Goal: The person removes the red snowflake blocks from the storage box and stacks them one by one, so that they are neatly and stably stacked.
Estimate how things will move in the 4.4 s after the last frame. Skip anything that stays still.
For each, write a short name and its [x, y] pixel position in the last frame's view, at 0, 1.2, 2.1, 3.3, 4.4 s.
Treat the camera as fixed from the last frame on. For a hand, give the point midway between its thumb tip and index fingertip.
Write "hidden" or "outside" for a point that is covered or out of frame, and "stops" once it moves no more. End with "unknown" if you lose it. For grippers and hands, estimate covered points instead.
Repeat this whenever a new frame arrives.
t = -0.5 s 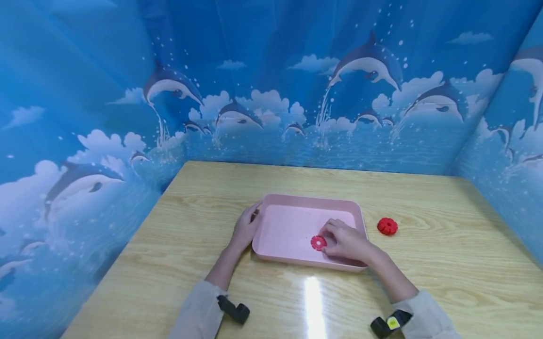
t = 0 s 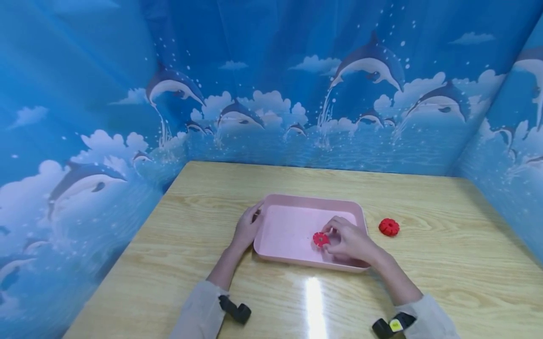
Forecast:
red snowflake block: [321, 239] [366, 225] [392, 221] [392, 223] hidden
right hand: [324, 241] [370, 228] [396, 224] [396, 225] unknown

